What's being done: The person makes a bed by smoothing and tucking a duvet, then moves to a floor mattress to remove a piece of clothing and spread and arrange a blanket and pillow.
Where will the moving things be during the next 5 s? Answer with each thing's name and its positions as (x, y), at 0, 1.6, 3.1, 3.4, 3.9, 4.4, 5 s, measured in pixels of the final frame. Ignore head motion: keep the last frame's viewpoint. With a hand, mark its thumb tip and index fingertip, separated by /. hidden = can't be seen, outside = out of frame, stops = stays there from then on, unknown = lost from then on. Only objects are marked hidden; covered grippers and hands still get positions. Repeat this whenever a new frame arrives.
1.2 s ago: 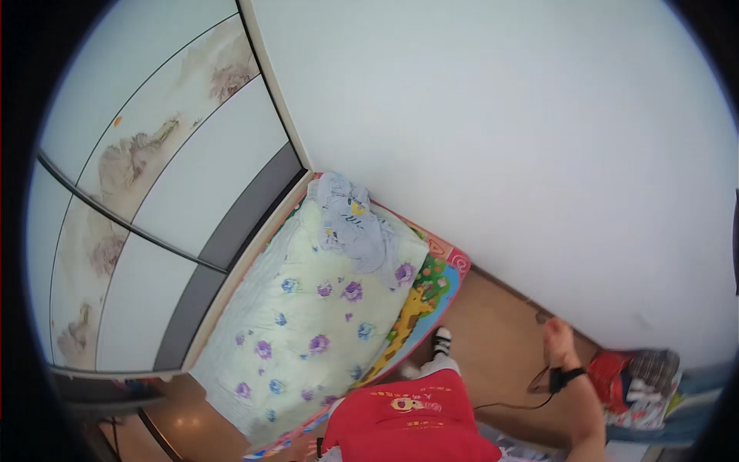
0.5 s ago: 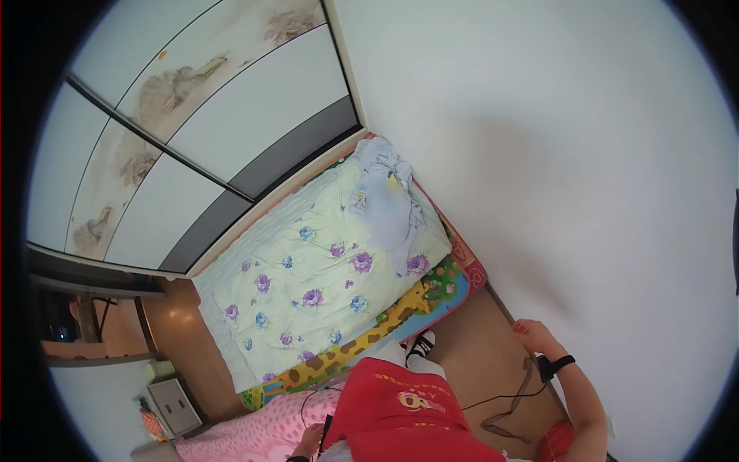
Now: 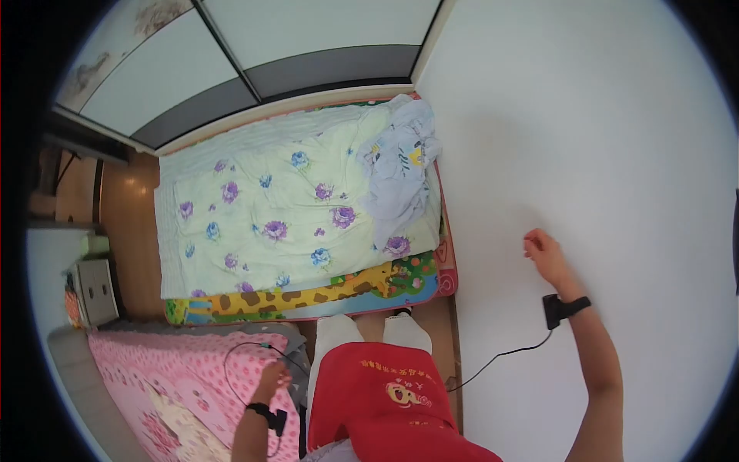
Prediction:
light blue patterned cloth: (401, 167) (364, 218) (366, 198) (371, 205) (358, 214) (363, 208) (344, 260)
left hand: (280, 363)/(282, 365) (323, 222)/(327, 215) (338, 209)/(345, 199) (363, 222)/(373, 216) (339, 228)/(330, 214) (366, 233)/(360, 219) (269, 229)/(267, 219)
right hand: (525, 243)/(526, 244) (359, 259)/(348, 251) (385, 228)/(401, 205) (379, 221)/(378, 208) (390, 207)/(402, 195) (366, 226)/(359, 225) (358, 247)/(353, 242)

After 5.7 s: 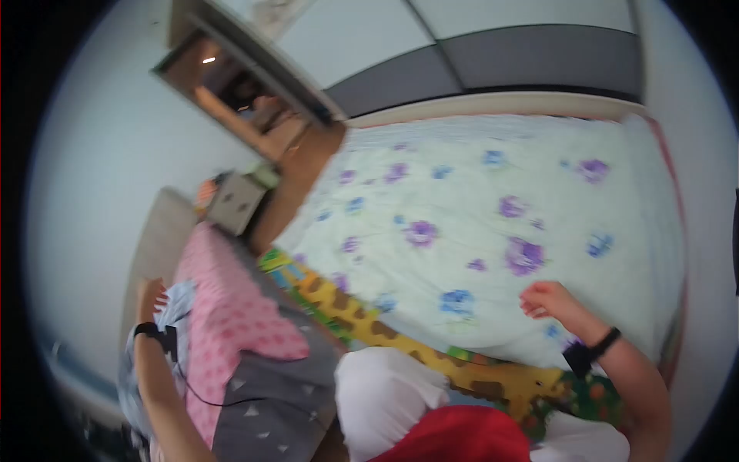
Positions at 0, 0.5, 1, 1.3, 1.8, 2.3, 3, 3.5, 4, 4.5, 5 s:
floral quilt with striped back: (468, 231) (504, 237) (482, 226) (482, 227) (483, 225) (453, 228) (435, 240) (438, 239) (415, 244) (411, 242) (429, 238)
left hand: (160, 279)/(163, 290) (506, 233)/(501, 223) (513, 305)/(513, 293) (515, 255)/(511, 267) (427, 207)/(434, 222) (459, 261)/(463, 241) (366, 367)/(379, 366) (396, 273)/(405, 278) (389, 244)/(408, 256) (383, 237)/(386, 246) (402, 270)/(408, 267)
right hand: (524, 294)/(523, 300) (656, 308)/(669, 302) (655, 327)/(645, 330) (610, 286)/(618, 266) (498, 396)/(482, 381) (573, 289)/(584, 294) (412, 349)/(407, 323) (508, 329)/(505, 310) (493, 376)/(473, 349) (494, 371)/(479, 335) (510, 389)/(484, 352)

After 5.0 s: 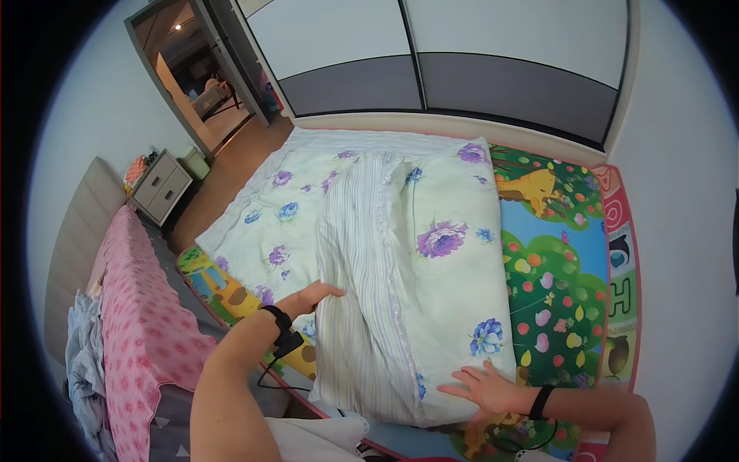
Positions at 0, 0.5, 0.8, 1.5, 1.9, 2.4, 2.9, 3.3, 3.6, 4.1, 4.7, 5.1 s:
floral quilt with striped back: (375, 260) (402, 247) (415, 249) (406, 255) (405, 254) (404, 255) (408, 259) (402, 262) (409, 260) (404, 267) (402, 272) (400, 284)
left hand: (343, 293)/(348, 289) (566, 284)/(583, 255) (627, 287)/(627, 260) (295, 300)/(287, 309) (325, 301)/(304, 280) (300, 296)/(297, 297) (271, 300)/(257, 291) (279, 305)/(255, 295) (329, 275)/(321, 262) (320, 265)/(317, 269) (320, 217)/(322, 224) (312, 246)/(302, 247)
right hand: (472, 422)/(443, 387) (549, 296)/(581, 240) (656, 260)/(682, 234) (632, 297)/(633, 267) (635, 276)/(632, 265) (624, 269)/(623, 251) (510, 372)/(503, 340) (533, 377)/(521, 357) (553, 345)/(543, 327) (473, 297)/(484, 275) (462, 295)/(472, 268) (477, 293)/(486, 273)

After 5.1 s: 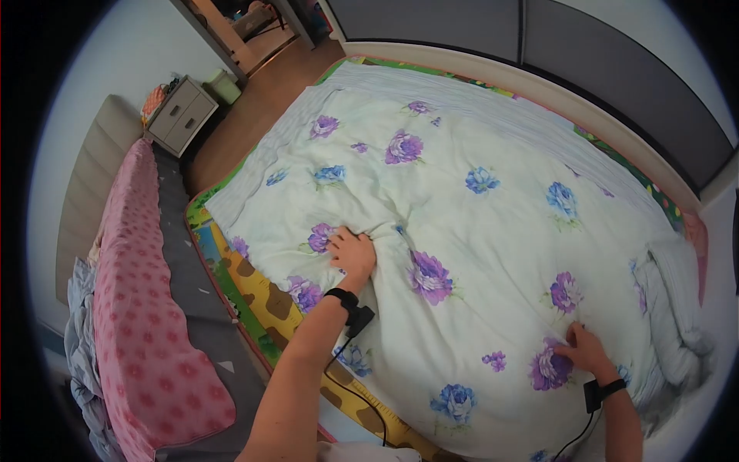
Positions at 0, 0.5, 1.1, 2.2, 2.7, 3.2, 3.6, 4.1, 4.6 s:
floral quilt with striped back: (450, 271) (436, 280) (436, 280) (367, 148) (393, 213) (396, 230) (399, 231) (400, 232) (392, 226)
left hand: (360, 237)/(345, 235) (371, 237)/(359, 225) (368, 227)/(362, 215) (375, 231)/(364, 228) (370, 235)/(364, 223) (368, 228)/(362, 213) (265, 287)/(267, 289) (307, 293)/(292, 289) (309, 303)/(289, 296)
right hand: (556, 363)/(573, 337) (554, 361)/(570, 320) (512, 148)/(515, 145) (436, 100)/(431, 97) (492, 149)/(504, 139) (479, 202)/(502, 167) (480, 195)/(502, 164) (480, 196)/(504, 166) (446, 145)/(449, 129)

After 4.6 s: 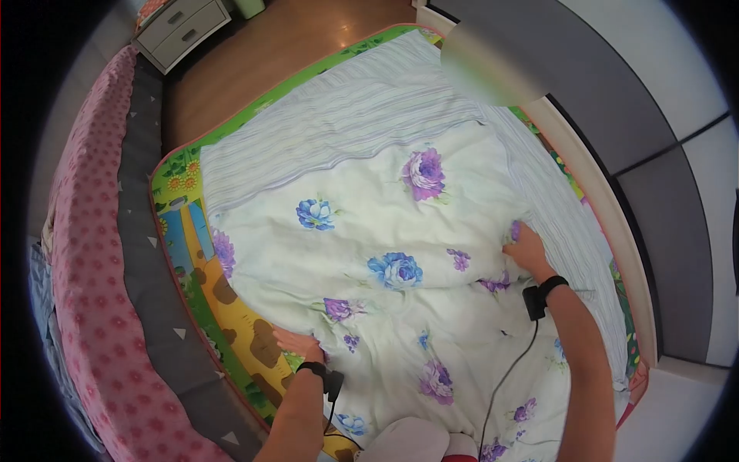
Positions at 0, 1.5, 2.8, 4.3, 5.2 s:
floral quilt with striped back: (410, 306) (407, 311) (412, 328) (460, 284) (453, 276)
left hand: (291, 331)/(271, 324) (297, 319)/(275, 313) (296, 334)/(273, 325) (424, 322)/(435, 296) (404, 275)/(383, 290)
right hand: (504, 246)/(514, 224) (523, 286)/(542, 258) (520, 289)/(544, 256) (594, 217)/(601, 200) (535, 240)/(551, 221)

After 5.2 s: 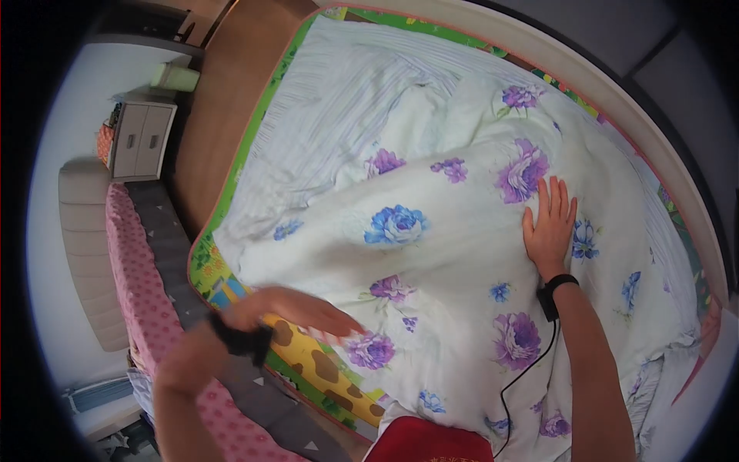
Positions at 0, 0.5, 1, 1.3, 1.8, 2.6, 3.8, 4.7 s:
floral quilt with striped back: (462, 266) (462, 266) (462, 266) (460, 254) (450, 195) (470, 229) (469, 249) (449, 258)
left hand: (348, 338)/(356, 337) (352, 220)/(352, 206) (327, 100)/(315, 85) (353, 114)/(336, 95) (285, 31)/(260, 32) (433, 301)/(417, 271) (448, 309)/(434, 283) (302, 322)/(300, 323)
right hand: (531, 210)/(544, 181) (533, 209)/(543, 179) (535, 208)/(545, 178) (535, 208)/(546, 177) (536, 209)/(544, 179) (534, 213)/(545, 183) (621, 190)/(631, 160) (552, 231)/(562, 203)

